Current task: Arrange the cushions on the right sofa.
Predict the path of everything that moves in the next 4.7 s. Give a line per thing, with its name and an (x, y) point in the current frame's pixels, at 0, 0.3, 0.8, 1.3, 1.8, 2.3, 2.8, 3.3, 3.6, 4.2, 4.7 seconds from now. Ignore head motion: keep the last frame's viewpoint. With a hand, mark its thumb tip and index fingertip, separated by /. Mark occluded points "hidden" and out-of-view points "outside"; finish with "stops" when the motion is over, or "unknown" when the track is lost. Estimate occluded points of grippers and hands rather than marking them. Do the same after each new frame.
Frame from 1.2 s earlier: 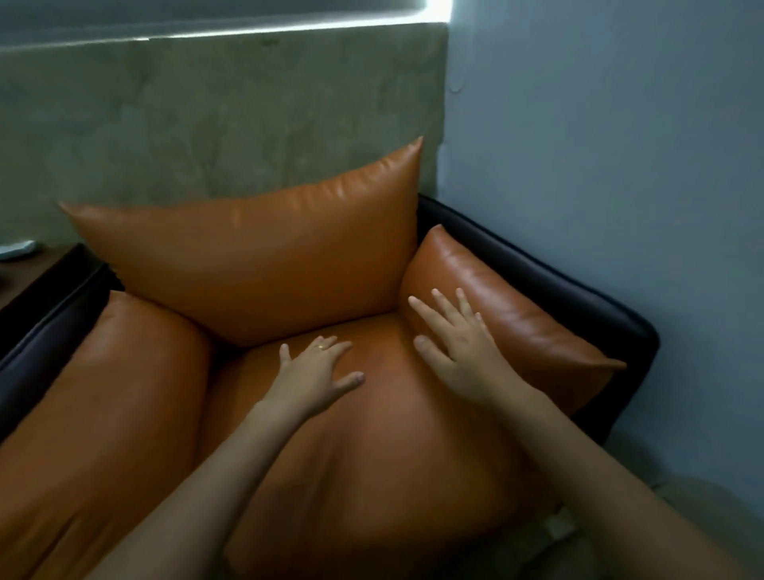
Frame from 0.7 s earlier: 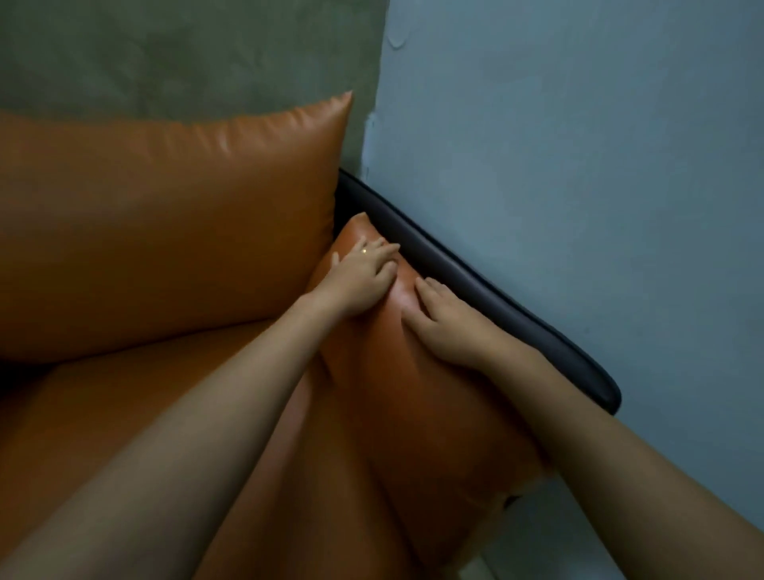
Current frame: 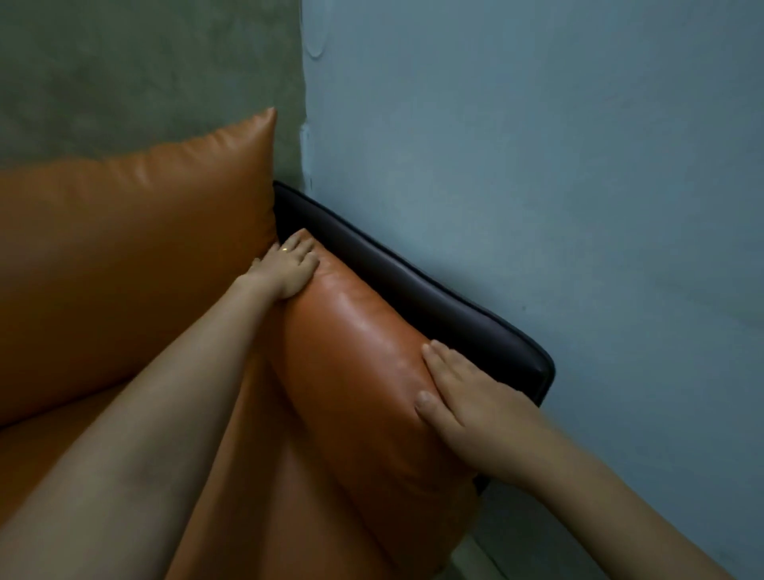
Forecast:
small orange leather cushion: (370, 383) (380, 388) (361, 385) (381, 370) (362, 363) (363, 347) (335, 317) (340, 326) (342, 316) (361, 327) (338, 329)
left hand: (314, 255)/(310, 242) (388, 275)/(392, 247) (328, 262)/(327, 249) (361, 387)/(352, 340) (394, 467)/(341, 397) (418, 474)/(368, 435) (370, 408)/(342, 375) (394, 449)/(338, 410) (368, 416)/(335, 397) (313, 499)/(285, 461) outside
right hand: (413, 391)/(422, 336) (429, 358)/(439, 310) (401, 400)/(409, 341) (416, 480)/(466, 406) (426, 428)/(441, 380) (431, 417)/(443, 380) (376, 361)/(380, 329) (387, 365)/(393, 332) (389, 363)/(392, 333) (392, 394)/(407, 353) outside

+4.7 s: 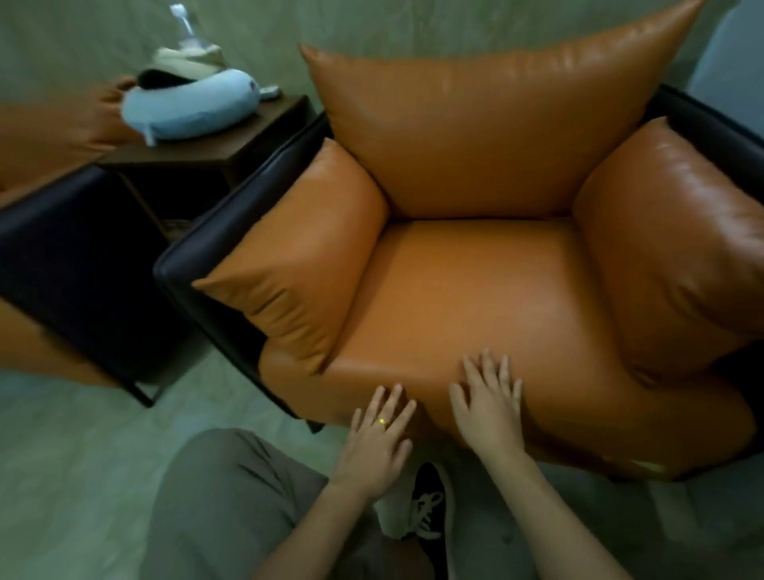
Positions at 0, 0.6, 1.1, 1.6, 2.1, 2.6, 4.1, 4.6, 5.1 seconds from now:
left hand: (410, 437)/(412, 396) (299, 396)/(270, 366) (312, 391)/(276, 345) (306, 372)/(275, 342) (321, 409)/(283, 384) (409, 377)/(397, 344) (563, 397)/(562, 355) (567, 396)/(572, 354) (540, 375)/(535, 332)
right hand: (457, 377)/(471, 351) (345, 401)/(354, 363) (337, 380)/(349, 344) (345, 375)/(353, 346) (377, 371)/(379, 345) (470, 383)/(477, 352) (647, 379)/(696, 389) (670, 382)/(685, 375) (665, 382)/(690, 376)

